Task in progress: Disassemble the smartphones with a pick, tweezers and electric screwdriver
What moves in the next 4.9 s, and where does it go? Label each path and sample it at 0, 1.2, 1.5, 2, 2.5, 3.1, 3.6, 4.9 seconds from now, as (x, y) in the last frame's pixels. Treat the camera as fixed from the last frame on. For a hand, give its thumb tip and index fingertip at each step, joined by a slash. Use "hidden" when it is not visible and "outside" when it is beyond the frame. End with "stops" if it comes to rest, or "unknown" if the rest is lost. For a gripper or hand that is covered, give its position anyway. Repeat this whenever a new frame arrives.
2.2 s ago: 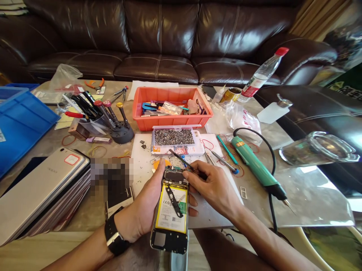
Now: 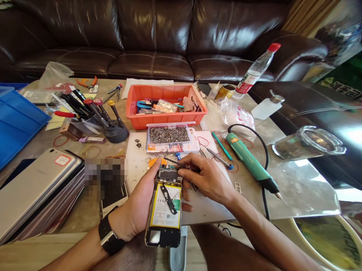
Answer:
opened phone body with yellow-edged battery: (166, 206) (165, 205) (142, 190) (98, 239) (87, 266) outside (106, 224) hidden
black tweezers: (174, 161) (207, 139) (214, 154) (211, 162) hidden hidden hidden hidden
rose-gold phone back cover with sticker: (113, 192) (113, 192) (113, 192) (113, 192) (113, 192) (99, 198) (121, 186) (108, 222)
left hand: (162, 160)/(184, 174) (166, 164)/(185, 172) (139, 153)/(155, 151) (90, 196)/(110, 189) (75, 216)/(94, 216) (68, 224)/(84, 225) (69, 190)/(87, 183) (106, 174)/(116, 157)
right hand: (180, 170)/(179, 169) (208, 149)/(203, 151) (223, 161)/(218, 154) (216, 175)/(207, 170) (141, 189)/(142, 194) (129, 190)/(129, 193) (151, 178)/(146, 163) (144, 196)/(142, 192)

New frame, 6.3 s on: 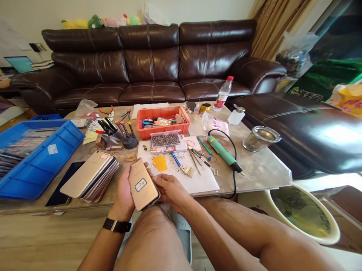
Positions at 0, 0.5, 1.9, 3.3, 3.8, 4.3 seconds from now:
rose-gold phone back cover with sticker: (143, 185) (132, 187) (183, 192) hidden (190, 188) (189, 189)
left hand: (133, 165)/(145, 159) (130, 171)/(135, 164) (178, 172)/(179, 167) (158, 159)/(156, 154) (170, 163)/(168, 165) (170, 162)/(168, 165)
right hand: (152, 176)/(155, 183) (166, 173)/(166, 178) (180, 182)/(185, 192) unknown

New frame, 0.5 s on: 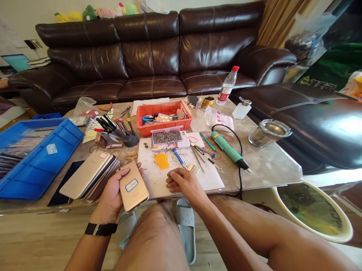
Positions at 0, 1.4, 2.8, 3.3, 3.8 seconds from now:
rose-gold phone back cover with sticker: (132, 186) (186, 191) hidden (191, 185) (190, 187)
left hand: (131, 170)/(135, 162) (180, 170)/(181, 165) (160, 157)/(157, 152) (172, 161)/(170, 163) (172, 160)/(170, 163)
right hand: (168, 172)/(167, 177) (183, 181)/(187, 190) unknown

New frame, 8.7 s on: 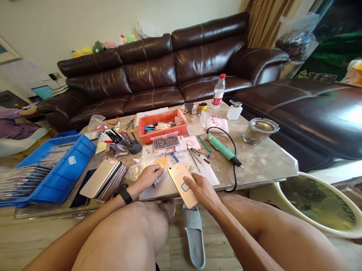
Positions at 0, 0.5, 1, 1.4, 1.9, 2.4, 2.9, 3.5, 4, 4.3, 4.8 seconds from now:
rose-gold phone back cover with sticker: (183, 184) (184, 185) (181, 184) (177, 185) (178, 191) (176, 195) (176, 199) (167, 160) (144, 150) (112, 158) (74, 177)
clear plastic bag: (161, 172) (162, 173) (162, 171) (161, 171) (163, 167) (168, 170) (169, 168) (164, 156) (152, 155) (116, 163) (73, 179)
left hand: (166, 172)/(164, 173) (166, 170)/(164, 167) (166, 170)/(164, 168) (167, 175)/(165, 174) (168, 172)/(165, 174) (167, 172)/(168, 176) (173, 178)/(172, 181) (176, 169)/(175, 173) (150, 163)/(148, 169) (106, 166)/(118, 170) (69, 173)/(72, 173)
right hand: (185, 176)/(190, 186) (184, 176)/(187, 186) (182, 175)/(185, 185) (179, 177)/(182, 185) (180, 182)/(184, 189) (175, 184)/(179, 191) (174, 182)/(178, 188) (173, 174)/(175, 176) (159, 163)/(161, 166) (112, 169)/(120, 166) (151, 181)/(156, 180)

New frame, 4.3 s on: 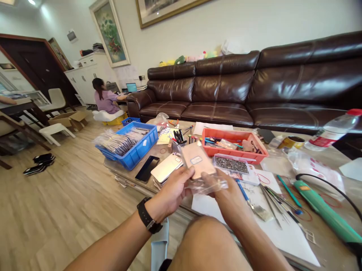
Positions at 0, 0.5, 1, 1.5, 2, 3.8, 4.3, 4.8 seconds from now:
rose-gold phone back cover with sticker: (197, 160) (146, 156) (149, 158) (147, 156) (145, 158) hidden hidden hidden
clear plastic bag: (200, 167) (145, 158) (149, 159) (147, 157) (146, 159) hidden hidden hidden
left hand: (194, 166)/(196, 173) (145, 152)/(145, 152) (146, 162)/(143, 157) (148, 170)/(150, 163) (148, 177)/(150, 174) unknown
right hand: (201, 172)/(198, 170) (218, 200)/(217, 200) (239, 218)/(235, 218) (242, 218)/(235, 219) (244, 216)/(236, 218) (247, 220)/(240, 219) stops

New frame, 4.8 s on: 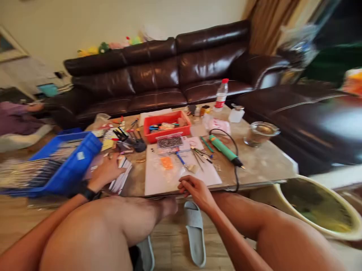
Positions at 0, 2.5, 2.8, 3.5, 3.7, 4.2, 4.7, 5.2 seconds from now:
black smartphone with green wallpaper: hidden (98, 180) (105, 174) (132, 152) (133, 162) (137, 156) (135, 155) (129, 155)
left hand: (123, 166)/(117, 156) (97, 187)/(97, 186) (70, 200)/(77, 198) (128, 155)/(134, 155) (123, 157)/(145, 158) (127, 151)/(148, 152) (126, 155)/(144, 151) (118, 155)/(136, 151)
right hand: (179, 180)/(178, 182) (160, 209)/(171, 213) (156, 237)/(171, 228) (125, 151)/(133, 156) (122, 157)/(136, 163) (134, 141)/(142, 158) (126, 164)/(132, 158) (121, 151)/(131, 156)

